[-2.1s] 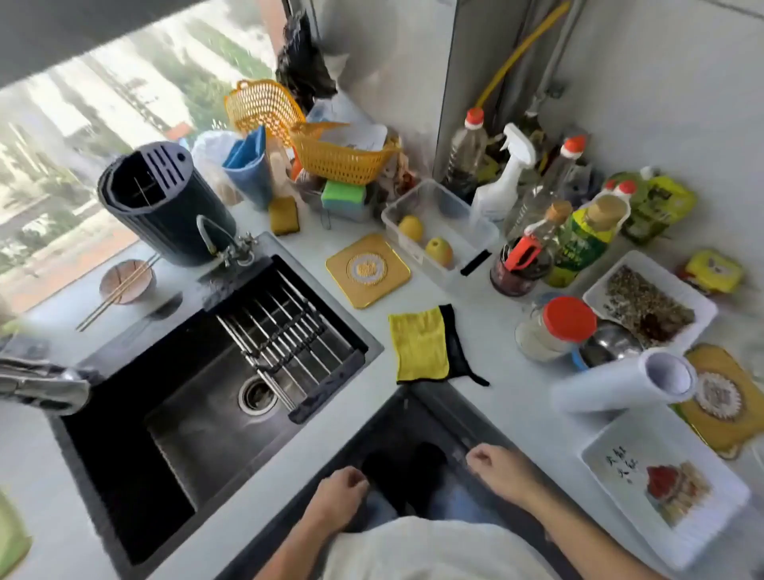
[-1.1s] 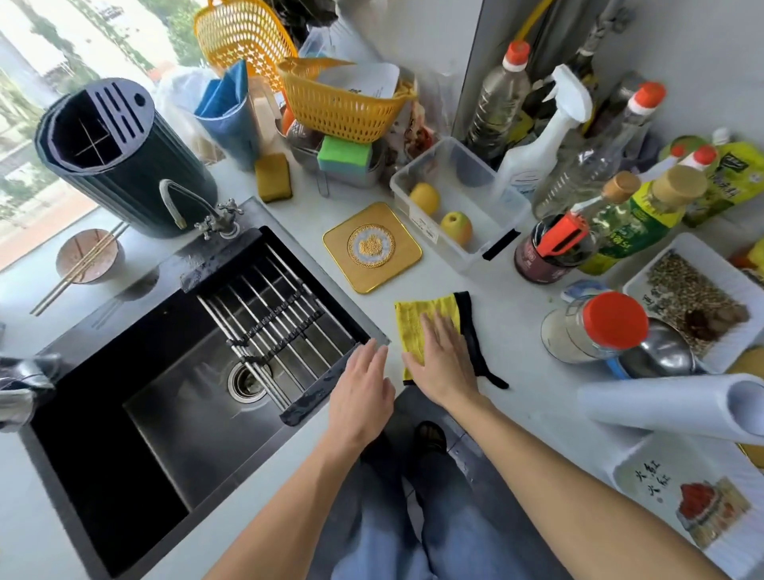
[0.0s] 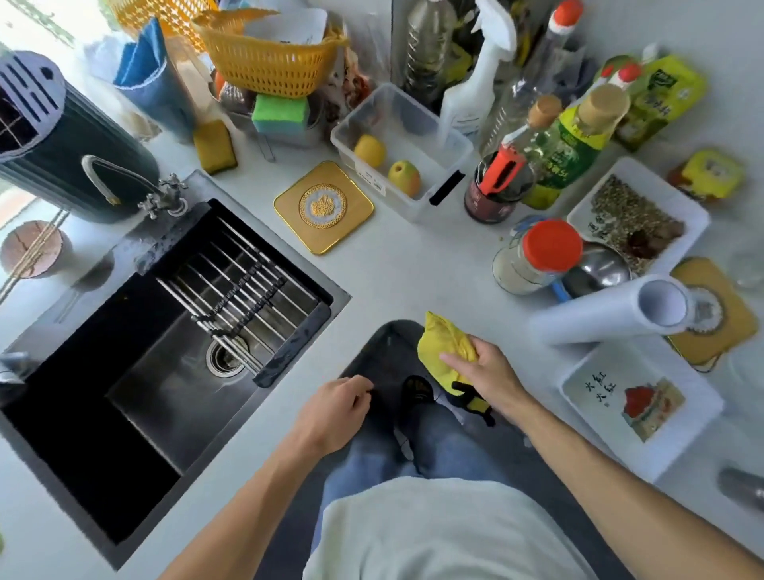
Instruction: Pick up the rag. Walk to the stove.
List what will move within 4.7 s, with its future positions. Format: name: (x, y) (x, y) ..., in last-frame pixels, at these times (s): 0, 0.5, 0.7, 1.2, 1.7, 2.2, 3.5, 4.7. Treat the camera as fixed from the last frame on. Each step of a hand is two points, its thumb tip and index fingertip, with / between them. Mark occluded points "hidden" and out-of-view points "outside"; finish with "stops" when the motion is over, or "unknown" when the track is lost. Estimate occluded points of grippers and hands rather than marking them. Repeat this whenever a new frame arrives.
yellow rag with black trim: (449, 358) (509, 504) outside outside outside outside outside outside
left hand: (362, 391)/(370, 385) (359, 459)/(360, 464) (412, 473)/(403, 480) outside outside outside outside outside
right hand: (443, 354)/(442, 352) (507, 520)/(506, 514) outside outside outside outside outside outside

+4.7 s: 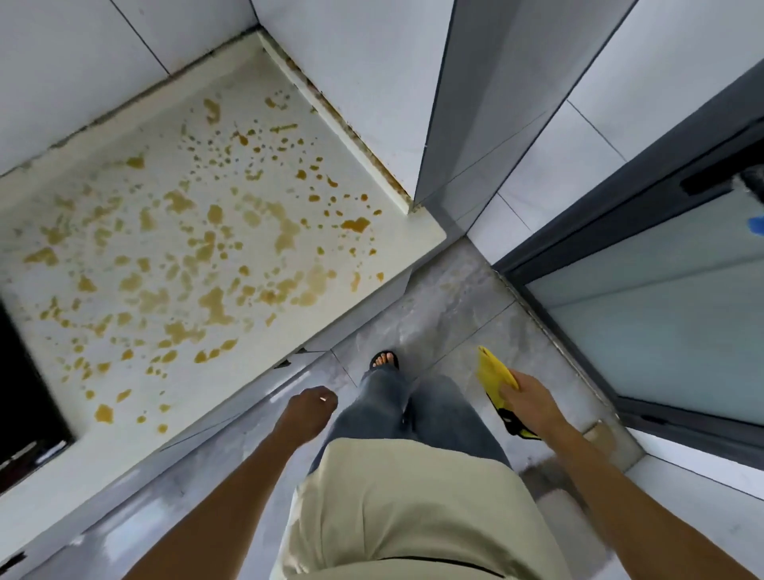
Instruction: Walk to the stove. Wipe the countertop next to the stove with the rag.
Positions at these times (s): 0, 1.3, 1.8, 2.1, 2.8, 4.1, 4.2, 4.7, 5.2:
yellow rag with black trim: (503, 390) (353, 257) (357, 260) (340, 214) (308, 261) (325, 220) (310, 203) (327, 184) (308, 165)
left hand: (323, 397)/(328, 400) (353, 334)/(324, 309) (351, 334)/(324, 311) (348, 336)/(325, 311) (345, 338)/(324, 313) (350, 341)/(315, 319) (348, 339)/(316, 319) (313, 264)/(290, 248) (314, 263)/(291, 247)
right hand: (502, 387)/(510, 400) (358, 297)/(338, 269) (359, 291)/(336, 268) (328, 233)/(316, 206) (315, 287)/(286, 275) (318, 241)/(296, 220) (297, 220)/(282, 195) (306, 192)/(300, 164) (286, 170)/(282, 142)

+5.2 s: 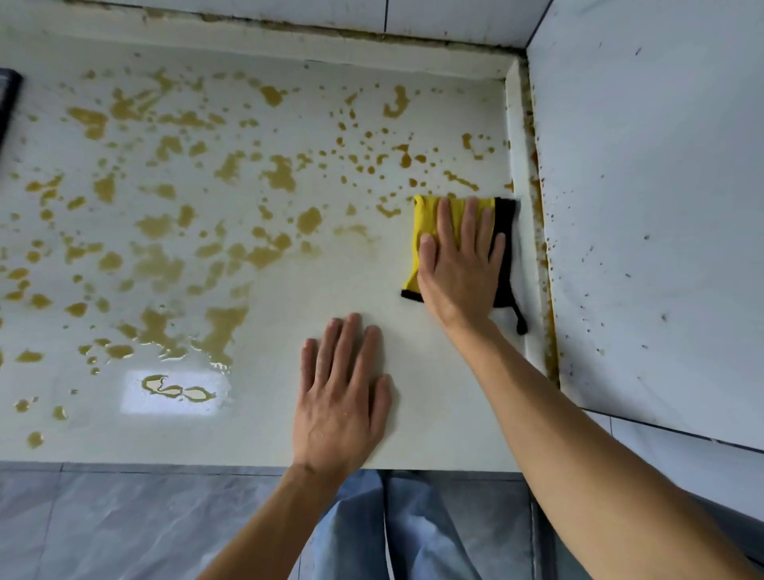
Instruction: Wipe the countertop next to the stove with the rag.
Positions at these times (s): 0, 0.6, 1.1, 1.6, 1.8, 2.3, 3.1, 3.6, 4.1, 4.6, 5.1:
yellow rag with black trim: (461, 248) (395, 249) (429, 268) (470, 240) (469, 169) (450, 184) (410, 245) (420, 222) (382, 239) (440, 204) (450, 168)
right hand: (431, 235)/(451, 199) (367, 254)/(372, 214) (399, 275)/(404, 233) (442, 230)/(458, 195) (441, 155)/(458, 125) (419, 174)/(432, 139) (398, 202)/(433, 173) (433, 162)/(453, 170) (378, 291)/(361, 274) (398, 213)/(411, 173) (410, 167)/(423, 131)

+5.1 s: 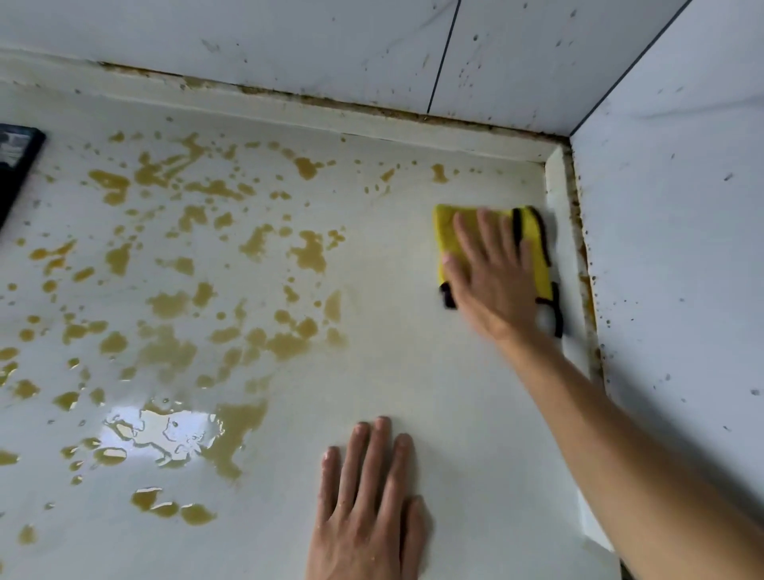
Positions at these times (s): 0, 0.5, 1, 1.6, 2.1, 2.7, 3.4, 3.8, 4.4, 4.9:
yellow rag with black trim: (492, 256) (505, 226) (387, 238) (361, 239) (356, 283) (291, 392) (246, 438) (202, 421) (181, 450) (191, 380)
left hand: (405, 497)/(393, 438) (406, 495)/(394, 434) (410, 495)/(396, 435) (409, 494)/(393, 434) (405, 493)/(390, 438) (412, 516)/(381, 461) (426, 532)/(388, 480) (420, 531)/(374, 474) (424, 527)/(382, 473) (256, 510)/(190, 496)
right hand: (449, 253)/(462, 214) (469, 218)/(479, 183) (354, 253)/(347, 214) (324, 246)/(322, 204) (319, 296)/(310, 255) (282, 444)/(237, 416) (241, 485)/(187, 463) (194, 468)/(140, 448) (174, 505)/(120, 483) (179, 424)/(128, 399)

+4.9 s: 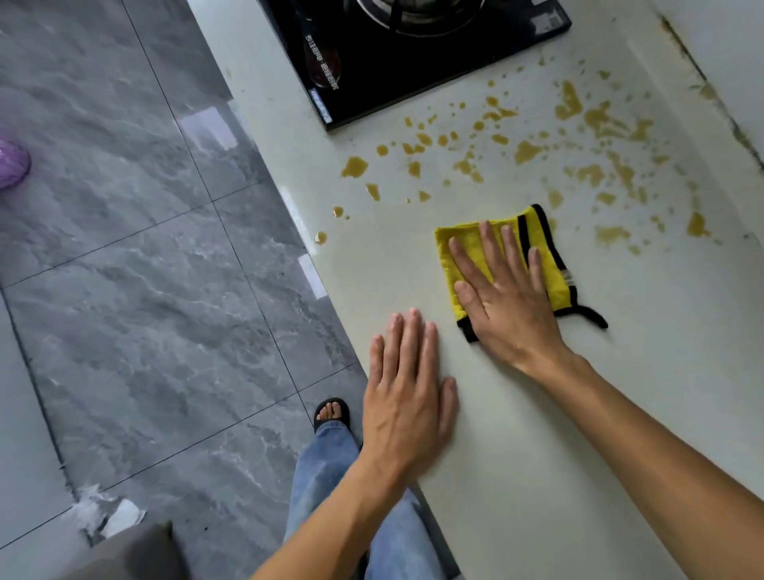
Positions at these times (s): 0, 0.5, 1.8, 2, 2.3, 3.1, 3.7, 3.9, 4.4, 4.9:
yellow rag with black trim: (503, 270) (434, 231) (428, 153) (446, 213) (468, 164) (556, 208) (564, 242) (572, 284) (561, 286) (566, 280)
left hand: (442, 376)/(424, 324) (446, 379)/(420, 324) (446, 382)/(420, 324) (444, 381)/(419, 326) (446, 379)/(422, 325) (434, 271)/(426, 223) stops
right hand: (463, 282)/(459, 237) (398, 256)/(385, 212) (386, 163)/(382, 122) (405, 225)/(404, 181) (428, 169)/(434, 128) (517, 198)/(535, 162) (524, 231)/(549, 198) (531, 279)/(553, 239) (593, 259)/(611, 266) (602, 258)/(605, 291)

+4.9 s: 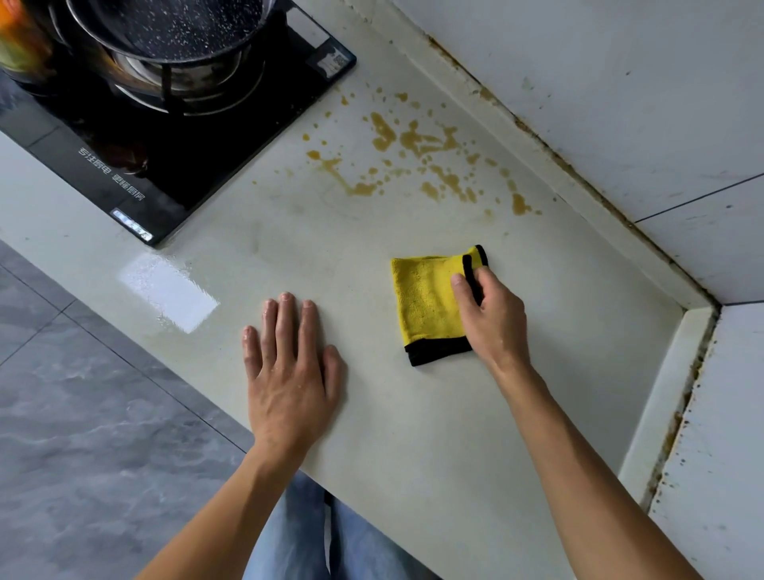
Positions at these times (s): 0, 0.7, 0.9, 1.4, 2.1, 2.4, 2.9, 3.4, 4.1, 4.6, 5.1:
yellow rag with black trim: (439, 303) (506, 249) (492, 299) (468, 309) (496, 312) (451, 268) (486, 256) (516, 228) (553, 229) (485, 210) (443, 190)
left hand: (325, 347)/(298, 302) (324, 347)/(298, 303) (324, 346)/(297, 304) (325, 347)/(298, 304) (361, 344)/(346, 296) (394, 332)/(389, 289) stops
right hand: (458, 275)/(471, 300) (636, 176)/(601, 206) (597, 257)/(583, 284) (520, 262)/(521, 273) (467, 304)/(481, 268) (420, 269)/(434, 230) (459, 254)/(467, 220) (491, 223)/(499, 191) (527, 214)/(549, 189) (453, 206)/(467, 169) (412, 188)/(426, 151)

